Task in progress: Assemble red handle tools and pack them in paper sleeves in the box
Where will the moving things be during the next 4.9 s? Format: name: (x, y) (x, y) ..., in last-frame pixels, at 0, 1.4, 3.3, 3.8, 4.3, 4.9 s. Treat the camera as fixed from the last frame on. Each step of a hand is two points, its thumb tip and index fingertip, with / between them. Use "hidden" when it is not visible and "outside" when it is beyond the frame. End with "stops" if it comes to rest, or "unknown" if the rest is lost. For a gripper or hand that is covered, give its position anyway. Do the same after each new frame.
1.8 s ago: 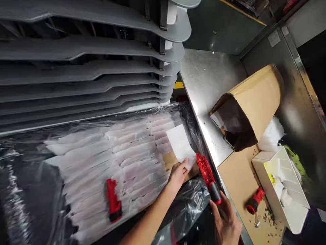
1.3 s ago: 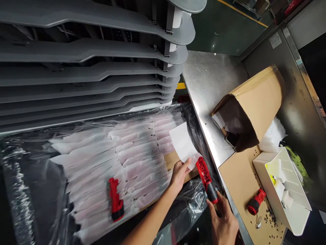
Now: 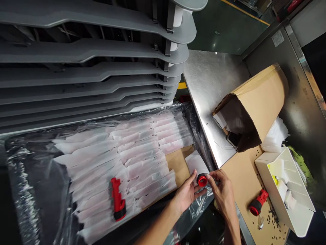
white paper sleeve: (197, 165) (180, 153) hidden hidden hidden hidden
red and black tool handle: (118, 199) (118, 199) (111, 203) (112, 202) (212, 193) (209, 191)
white paper sleeve: hidden hidden (179, 174) (184, 163) (190, 151) (185, 152)
left hand: (197, 171)/(201, 176) (175, 157)/(178, 156) (176, 179)/(179, 180) unknown
right hand: (207, 174)/(206, 179) (190, 153)/(191, 152) (111, 224)/(123, 210) (127, 203)/(134, 198) (215, 209)/(222, 197) (209, 206)/(220, 197)

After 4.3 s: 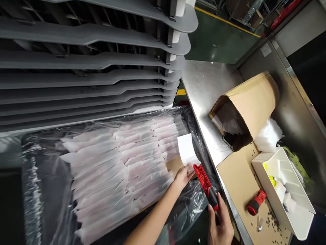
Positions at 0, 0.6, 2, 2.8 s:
red and black tool handle: (206, 186) (203, 186) (200, 186) hidden
white paper sleeve: (188, 152) (183, 152) (196, 168) (181, 166)
left hand: (191, 162)/(192, 162) (192, 163)/(197, 166) (197, 175)/(200, 181) (186, 170)/(187, 172)
right hand: (211, 205)/(218, 195) (205, 202)/(216, 195) (208, 180)/(206, 182) (192, 162)/(192, 163)

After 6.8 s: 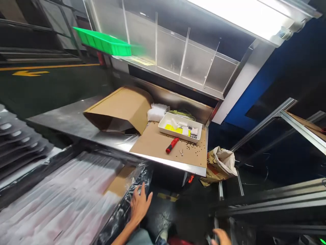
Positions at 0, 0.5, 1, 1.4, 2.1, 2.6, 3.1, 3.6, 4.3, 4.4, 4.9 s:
red and black tool handle: (172, 145) (173, 142) (177, 144) (187, 133) (179, 131) (180, 131) (180, 137) (180, 129) (174, 125) (176, 128) (183, 131)
small red end ring: hidden hidden (193, 164) (194, 143) (192, 137) (192, 137) (189, 137) (187, 137) (169, 133) (171, 136) (175, 137)
metal nail clippers: (181, 152) (181, 152) (181, 152) hidden hidden hidden hidden hidden hidden (186, 149) (186, 141)
left hand: (154, 183)/(150, 174) (177, 145)/(172, 145) (179, 144)/(180, 147) (189, 132)/(193, 135) (184, 133)/(189, 133) (185, 133)/(190, 134) unknown

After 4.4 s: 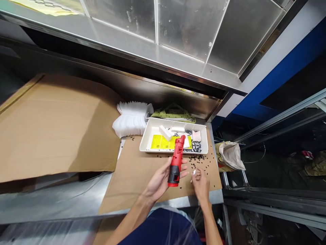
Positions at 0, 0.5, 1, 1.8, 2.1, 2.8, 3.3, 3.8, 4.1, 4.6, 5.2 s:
red and black tool handle: (177, 161) (196, 178) (199, 185) (201, 186) (201, 188) (201, 188) (203, 189) (203, 189) (203, 190) (203, 188) (201, 187)
small red end ring: (173, 184) (186, 204) (184, 213) (186, 214) (186, 215) (187, 216) (186, 218) (187, 217) (187, 217) (187, 217) (187, 215)
metal nail clippers: (195, 174) (209, 208) (207, 217) (204, 216) (211, 222) (208, 219) (207, 220) (208, 220) (207, 221) (208, 219) (212, 217)
left hand: (176, 158)/(182, 156) (193, 172)/(201, 167) (199, 181)/(205, 168) (201, 184)/(206, 169) (202, 185)/(206, 169) (201, 187)/(207, 170) (202, 189)/(208, 172) (201, 186)/(208, 172) (203, 187)/(210, 172) (201, 186)/(208, 173) (200, 181)/(208, 171)
right hand: (193, 174)/(194, 169) (209, 217)/(219, 213) (205, 226)/(214, 225) (204, 226)/(211, 226) (211, 233)/(219, 237) (206, 229)/(216, 229) (208, 230)/(214, 231) (206, 231)/(217, 231) (208, 229)/(215, 232) (207, 230)/(217, 230) (211, 231)/(223, 231)

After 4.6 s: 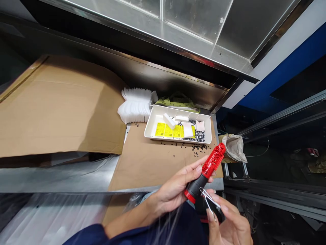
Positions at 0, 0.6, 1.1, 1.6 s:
metal nail clippers: (209, 201) (213, 199) (216, 204) (211, 196)
left hand: (204, 170)/(211, 159) (203, 165)/(211, 157) (204, 167)/(211, 157) (205, 168)/(207, 153)
right hand: (207, 210)/(219, 210) (212, 211)/(224, 211) (216, 211)/(226, 213) (209, 207)/(219, 206)

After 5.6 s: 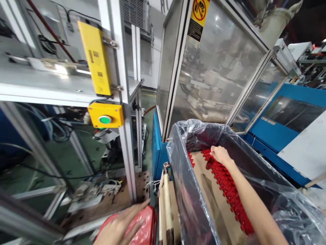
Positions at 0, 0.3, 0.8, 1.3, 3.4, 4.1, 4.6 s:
red plastic handle shell: (210, 161) (211, 156) (161, 188) (28, 213) (32, 65) (8, 66) (8, 66)
left hand: (142, 218)/(147, 204) (185, 185)/(183, 158) (137, 190)/(168, 195) outside/(40, 200) unknown
right hand: (211, 153)/(212, 153) (222, 141)/(225, 146) (184, 157)/(194, 169) (44, 242)/(61, 232) (22, 50)/(54, 67) unknown

